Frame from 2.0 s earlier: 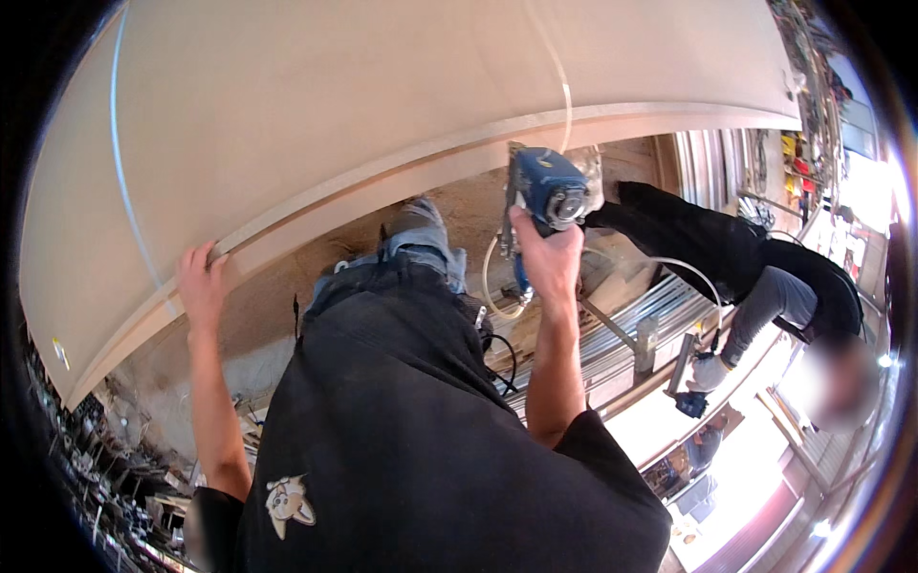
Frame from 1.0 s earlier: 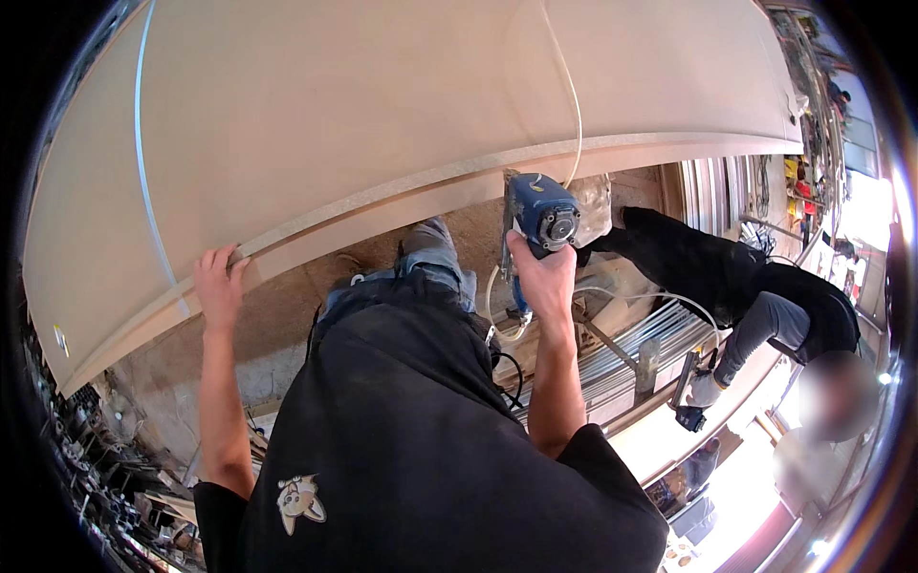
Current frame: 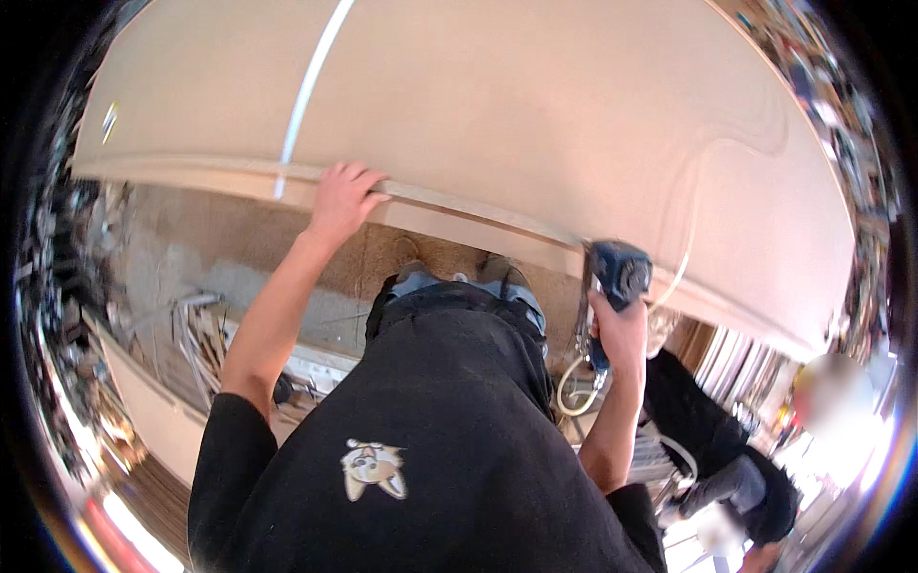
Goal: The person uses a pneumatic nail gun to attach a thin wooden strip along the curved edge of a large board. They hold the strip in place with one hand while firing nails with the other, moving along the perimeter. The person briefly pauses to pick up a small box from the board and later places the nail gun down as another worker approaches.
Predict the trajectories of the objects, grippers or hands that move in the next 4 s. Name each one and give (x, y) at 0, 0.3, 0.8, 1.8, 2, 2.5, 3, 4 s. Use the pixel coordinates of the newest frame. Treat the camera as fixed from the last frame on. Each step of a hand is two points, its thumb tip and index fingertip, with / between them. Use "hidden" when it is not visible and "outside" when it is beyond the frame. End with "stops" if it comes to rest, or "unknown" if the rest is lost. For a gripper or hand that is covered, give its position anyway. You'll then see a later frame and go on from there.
blue pneumatic nail gun: (614, 281) (582, 267) (462, 273) (403, 185) (383, 194) (382, 213) (373, 215) (306, 169)
left hand: (382, 198)/(379, 174) (308, 185)/(292, 157) (286, 176)/(282, 159) (314, 209)/(332, 211) (278, 196)/(256, 190) (281, 174)/(275, 157) stops
right hand: (595, 293)/(599, 305) (561, 291)/(569, 292) (438, 295)/(448, 296) (380, 216)/(399, 210) (359, 222)/(382, 218) (357, 238)/(382, 238) (349, 242)/(371, 244) (296, 192)/(316, 189)

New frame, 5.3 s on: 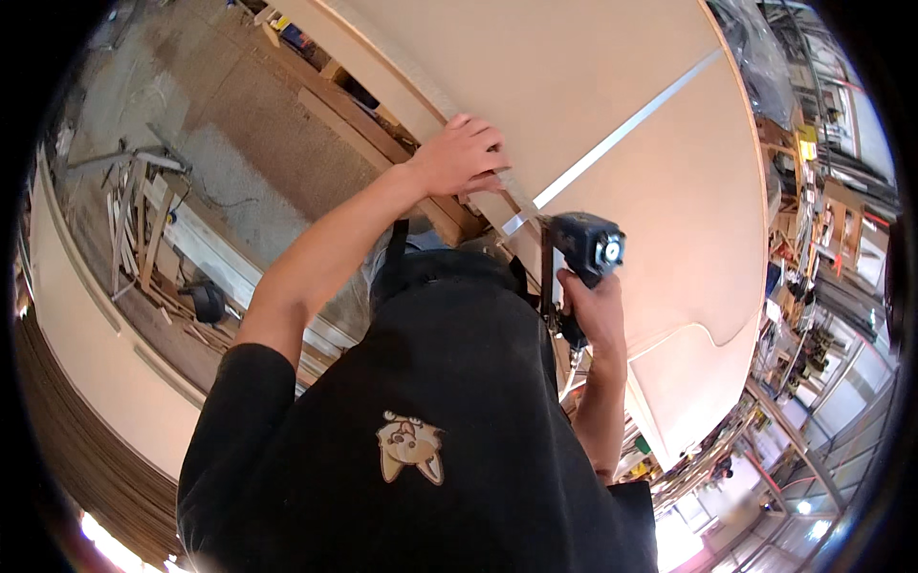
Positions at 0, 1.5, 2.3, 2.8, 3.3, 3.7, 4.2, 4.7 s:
blue pneumatic nail gun: (579, 255) (583, 309) (567, 272) (575, 294) (578, 310) (585, 320) (594, 335) (587, 325)
left hand: (498, 190)/(504, 166) (507, 218)/(520, 193) (517, 221)/(523, 200) (511, 215)/(517, 194) (501, 205)/(505, 183) stops
right hand: (560, 275)/(563, 276) (566, 321)/(566, 324) (551, 287)/(553, 291) (561, 308)/(562, 311) (566, 326)/(567, 323) (571, 333)/(569, 336) (581, 344)/(575, 349) (575, 337)/(571, 338)

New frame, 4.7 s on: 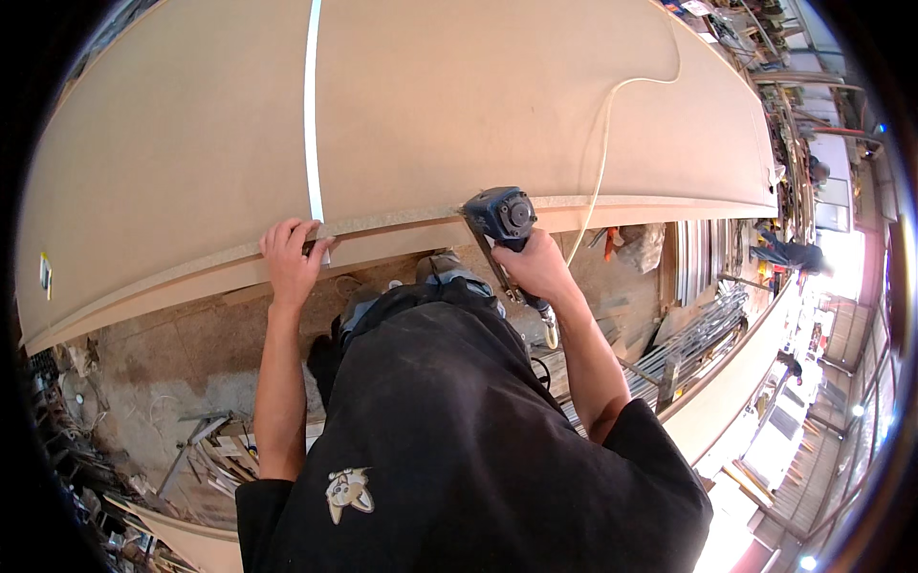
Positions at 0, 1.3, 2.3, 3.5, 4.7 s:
blue pneumatic nail gun: (501, 226) (575, 225) (613, 232) (695, 221) (689, 221)
left hand: (327, 240)/(312, 225) (309, 245)/(297, 228) (274, 254)/(261, 239) (266, 255)/(252, 240) (264, 257)/(251, 245)
right hand: (497, 249)/(507, 249) (567, 243)/(569, 250) (609, 248)/(604, 249) (687, 218)/(687, 225) (682, 223)/(679, 230)

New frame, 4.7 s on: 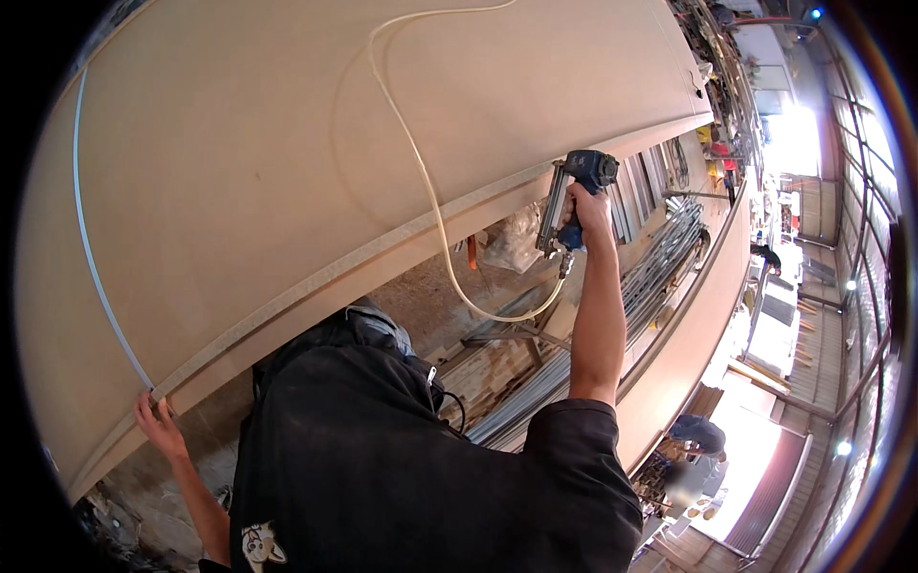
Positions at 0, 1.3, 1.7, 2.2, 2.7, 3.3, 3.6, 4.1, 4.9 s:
blue pneumatic nail gun: (579, 182) (171, 251) (156, 267) (131, 286) (160, 234) (150, 252) (160, 249) (138, 302) (103, 331)
left hand: (157, 398)/(146, 391) (201, 400)/(194, 422) (94, 431)/(99, 426) (74, 435)/(74, 439) unknown
right hand: (569, 188)/(568, 197) (190, 232)/(176, 236) (146, 249)/(145, 258) (115, 274)/(134, 282) (156, 240)/(181, 250) (146, 261)/(172, 270) (155, 253)/(179, 266) (127, 300)/(147, 301) (87, 328)/(105, 324)

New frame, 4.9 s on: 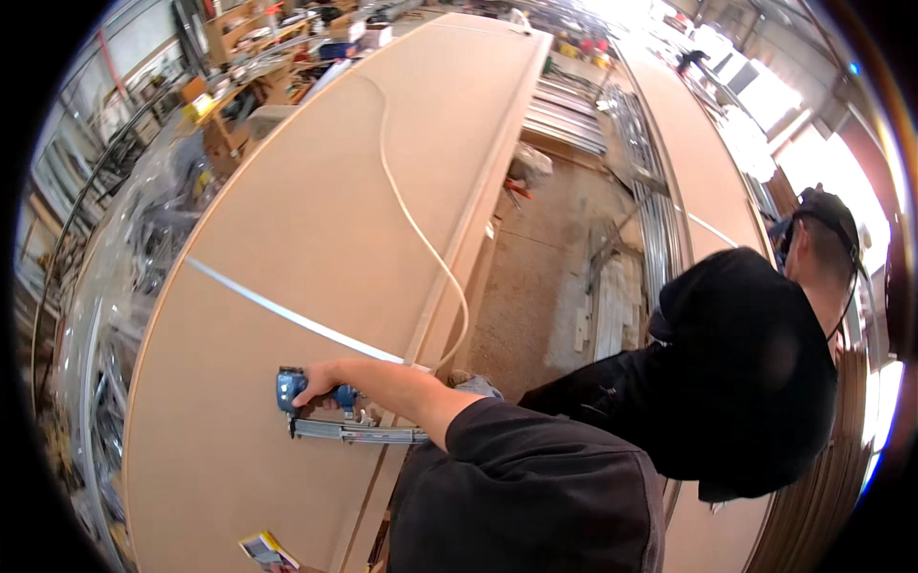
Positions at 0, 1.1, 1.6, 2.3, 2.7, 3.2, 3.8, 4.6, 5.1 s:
blue pneumatic nail gun: (313, 403) (309, 373) (358, 330) (397, 271) (404, 272) (581, 150) (537, 134) (524, 125) (523, 133)
left hand: (263, 562)/(267, 559) (299, 406)/(299, 413) (342, 366)/(340, 376) (319, 417)/(336, 404) (292, 358)/(311, 341) (398, 352)/(385, 358) (442, 307)/(426, 308) (446, 304)/(431, 304) (448, 297)/(433, 298)
right hand: (294, 403)/(311, 400) (302, 379)/(318, 386) (359, 329)/(350, 340) (395, 269)/(392, 278) (402, 280)/(392, 289) (566, 161)/(567, 164) (536, 142)/(540, 145) (525, 133)/(531, 134) (524, 142)/(529, 143)

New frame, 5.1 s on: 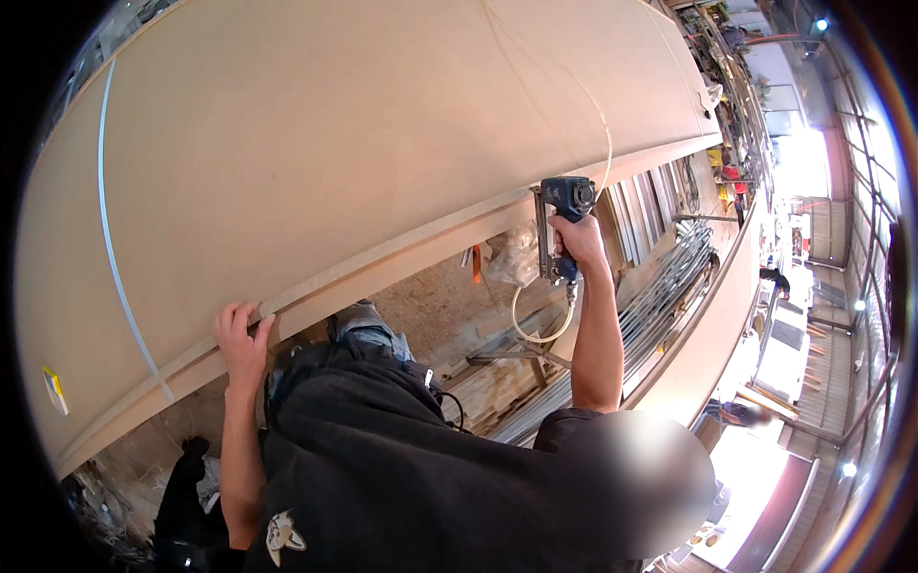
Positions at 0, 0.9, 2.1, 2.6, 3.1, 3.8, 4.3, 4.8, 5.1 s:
blue pneumatic nail gun: (564, 209) (540, 218) (502, 237) (475, 243) (437, 258) (392, 275) (308, 293) (266, 311) (235, 335)
left hand: (267, 320)/(252, 308) (274, 314)/(259, 302) (348, 306)/(331, 262) (352, 305)/(329, 263) (208, 355)/(184, 345) (196, 356)/(166, 355) (177, 371)/(154, 368) (158, 372)/(143, 365) (163, 367)/(150, 358)
right hand: (552, 219)/(555, 226) (528, 232)/(533, 241) (492, 255)/(494, 260) (466, 263)/(471, 267) (431, 284)/(438, 285) (386, 302)/(399, 304) (314, 318)/(323, 309) (272, 339)/(285, 324) (243, 358)/(250, 355)

